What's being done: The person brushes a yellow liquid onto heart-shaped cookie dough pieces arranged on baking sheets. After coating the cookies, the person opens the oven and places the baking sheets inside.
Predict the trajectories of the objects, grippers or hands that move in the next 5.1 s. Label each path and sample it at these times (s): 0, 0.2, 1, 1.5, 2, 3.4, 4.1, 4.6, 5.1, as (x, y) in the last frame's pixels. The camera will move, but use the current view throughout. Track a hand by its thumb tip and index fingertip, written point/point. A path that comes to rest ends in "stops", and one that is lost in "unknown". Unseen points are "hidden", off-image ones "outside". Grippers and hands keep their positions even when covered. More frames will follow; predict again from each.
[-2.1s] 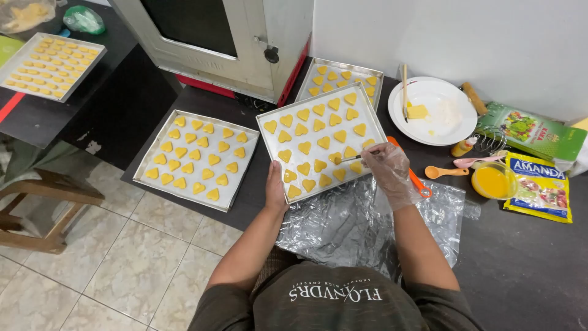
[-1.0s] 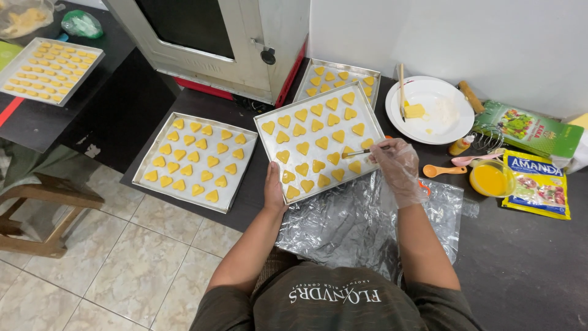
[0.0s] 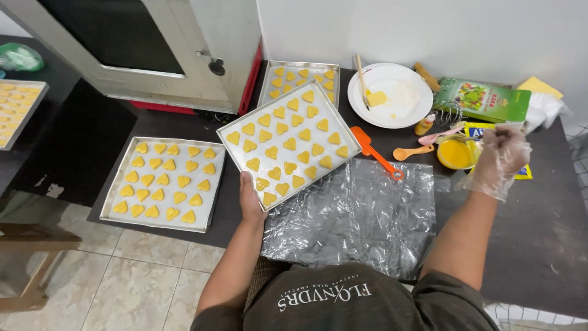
small pastry brush: (478, 139) (477, 142) (493, 143) (492, 146) (493, 144) (421, 124) (363, 130) (333, 144) (333, 142)
left hand: (244, 172)/(252, 157) (244, 173)/(253, 157) (246, 172)/(251, 155) (247, 172)/(251, 155) (246, 172)/(252, 155) (244, 175)/(249, 159) (242, 173)/(244, 160) stops
right hand: (493, 130)/(496, 128) (484, 133)/(487, 131) (507, 136)/(515, 137) (509, 142)/(513, 144) (512, 139)/(518, 139) (430, 128)/(441, 125) (381, 123)/(390, 121) (341, 141)/(348, 137) (344, 138)/(350, 133)

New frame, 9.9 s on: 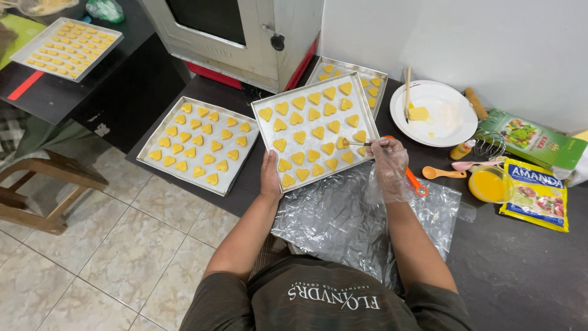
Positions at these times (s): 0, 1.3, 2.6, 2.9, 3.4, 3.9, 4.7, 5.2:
small pastry brush: (366, 143) (519, 185) (537, 183) (531, 180) (535, 182) (543, 176) (386, 141) (386, 142)
right hand: (373, 144)/(382, 143) (532, 179)/(537, 181) (560, 179)/(564, 182) (554, 174)/(557, 183) (561, 174)/(562, 184) (564, 174)/(568, 173) (395, 141)/(400, 138) (392, 143)/(399, 141)

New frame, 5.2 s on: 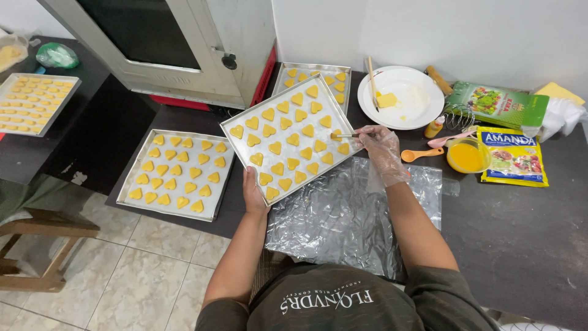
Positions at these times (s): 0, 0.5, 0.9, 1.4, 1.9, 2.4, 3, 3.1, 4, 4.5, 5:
small pastry brush: (354, 135) (356, 137) (360, 137) (358, 133) (361, 134) (361, 135) (544, 140) (528, 146) (492, 152) (501, 145) (502, 141)
right hand: (360, 134)/(366, 131) (364, 137)/(368, 133) (366, 136)/(369, 132) (365, 133)/(370, 129) (367, 133)/(371, 130) (369, 134)/(373, 130) (562, 140)/(573, 138) (548, 139)/(560, 141) (497, 145)/(499, 144) (510, 137)/(514, 140) (521, 135)/(525, 136)

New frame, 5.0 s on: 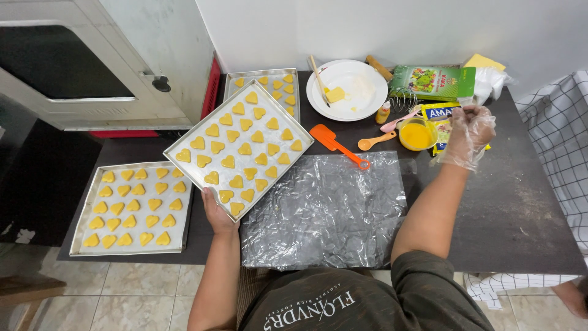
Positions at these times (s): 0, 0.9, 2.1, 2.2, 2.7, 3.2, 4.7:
small pastry brush: (445, 118) (450, 114) (254, 203) (254, 204) (257, 202) (258, 197) (377, 110)
right hand: (459, 109)/(462, 110) (463, 98)/(469, 102) (261, 198)/(264, 192) (261, 198)/(263, 193) (263, 197)/(265, 191) (267, 192)/(269, 187) (400, 104)/(412, 103)

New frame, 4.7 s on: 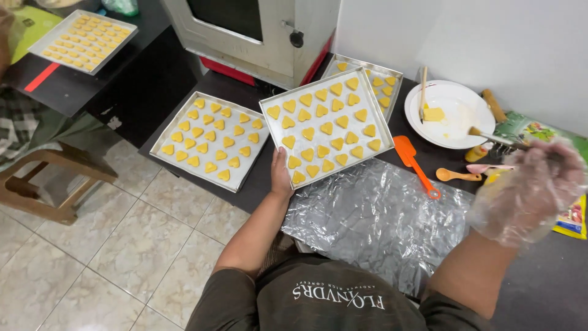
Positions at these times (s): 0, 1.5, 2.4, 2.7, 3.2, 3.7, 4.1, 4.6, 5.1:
small pastry brush: (503, 141) (544, 188) (546, 184) (546, 185) (578, 158) (343, 163) (332, 170) (334, 172) (343, 170)
right hand: (536, 145)/(552, 149) (559, 179)/(563, 178) (570, 174)/(574, 183) (567, 178)/(569, 185) outside (351, 168)/(355, 164) (336, 171)/(341, 168) (340, 173)/(342, 170) (347, 169)/(352, 166)

